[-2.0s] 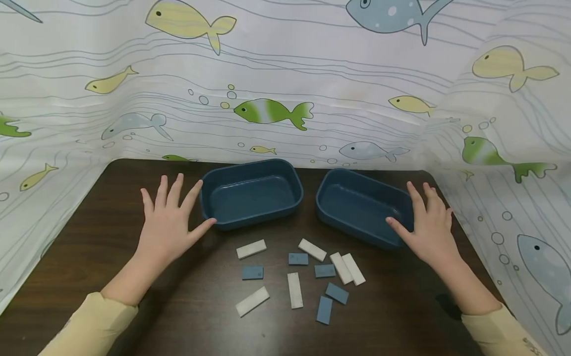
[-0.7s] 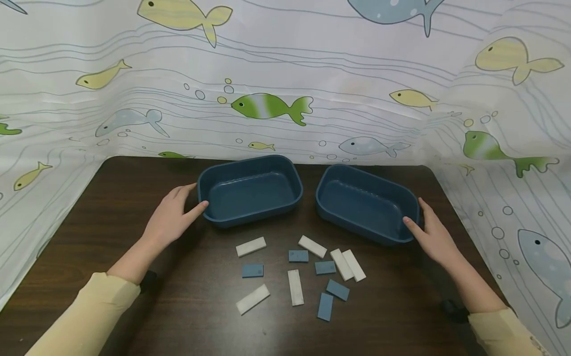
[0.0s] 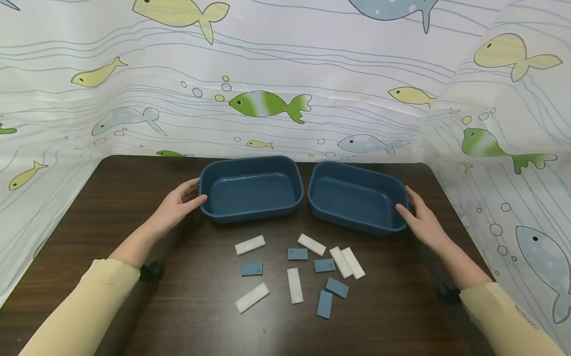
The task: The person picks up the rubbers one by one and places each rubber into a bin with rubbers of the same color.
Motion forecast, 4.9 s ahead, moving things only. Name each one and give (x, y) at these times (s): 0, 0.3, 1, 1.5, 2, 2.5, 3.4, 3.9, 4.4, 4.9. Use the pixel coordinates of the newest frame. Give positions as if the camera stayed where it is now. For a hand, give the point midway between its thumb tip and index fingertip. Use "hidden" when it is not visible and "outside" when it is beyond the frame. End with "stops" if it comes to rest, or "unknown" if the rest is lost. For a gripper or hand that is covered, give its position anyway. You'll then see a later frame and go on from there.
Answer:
dark blue plastic bin: (252, 188) (251, 189) (250, 193) (243, 194) stops
dark blue plastic bin: (359, 199) (354, 196) (352, 196) (347, 197) stops
left hand: (198, 188) (197, 188) (195, 188) (188, 189) (185, 193) stops
right hand: (400, 195) (393, 192) (388, 183) (383, 185) (380, 186) (393, 188) (370, 231) (353, 255) (348, 260) (349, 259)

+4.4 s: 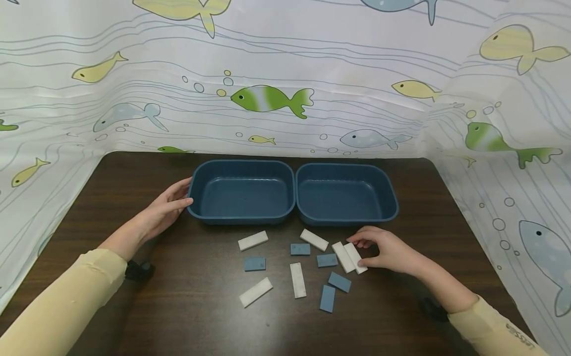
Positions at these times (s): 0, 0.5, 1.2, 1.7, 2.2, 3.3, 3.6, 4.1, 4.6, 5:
white rectangular rubber: (356, 258) (357, 257) (354, 255) (330, 236) (302, 220) (250, 193) (238, 194) (224, 192) (216, 194) (210, 194)
right hand: (350, 256) (351, 255) (348, 248) (324, 227) (295, 210) (245, 182) (233, 183) (219, 182) (212, 185) (206, 186)

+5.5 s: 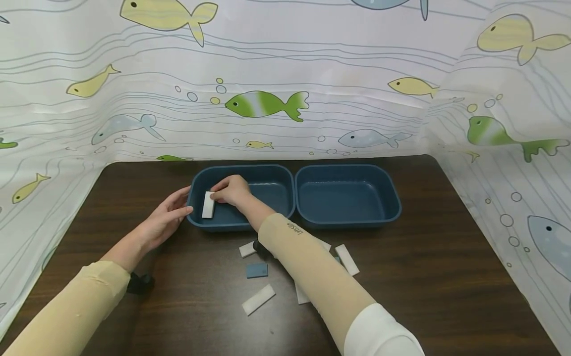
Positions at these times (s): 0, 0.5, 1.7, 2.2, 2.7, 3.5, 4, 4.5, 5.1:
right hand: (204, 196) (203, 197) (202, 190) (201, 181) (231, 180) (305, 204) (336, 220) (351, 235) (350, 245)

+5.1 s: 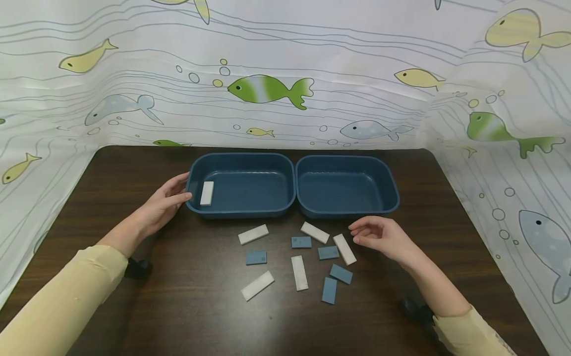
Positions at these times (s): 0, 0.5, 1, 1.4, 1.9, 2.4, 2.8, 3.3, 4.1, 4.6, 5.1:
white rectangular rubber: (345, 249) (345, 249) (345, 249) (345, 249) (345, 249) (344, 250) (344, 250) (337, 246) (301, 235) (277, 225) (255, 209)
right hand: (349, 236) (346, 241) (342, 243) (341, 244) (340, 245) (340, 244) (337, 244) (331, 239) (295, 228) (271, 216) (249, 200)

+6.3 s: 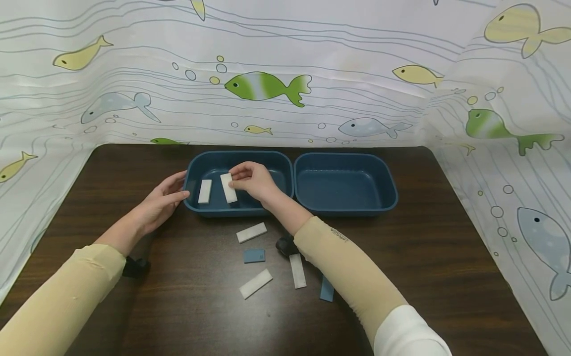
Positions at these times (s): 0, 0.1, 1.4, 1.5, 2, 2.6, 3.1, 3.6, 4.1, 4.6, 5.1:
white rectangular rubber: (228, 188) (228, 187) (217, 189) stops
right hand: (223, 180) (222, 179) (214, 181) (214, 182) (215, 184) (216, 185) (216, 185) (216, 184) (213, 183) (211, 184) (217, 190)

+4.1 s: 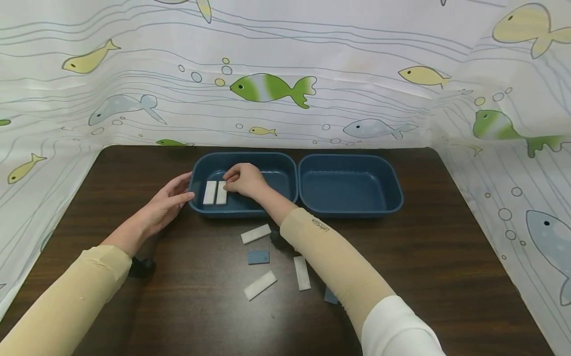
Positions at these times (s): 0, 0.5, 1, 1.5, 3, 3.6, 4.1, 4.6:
right hand: (218, 184) (216, 185) (222, 191) (250, 196) (331, 224) (333, 235) stops

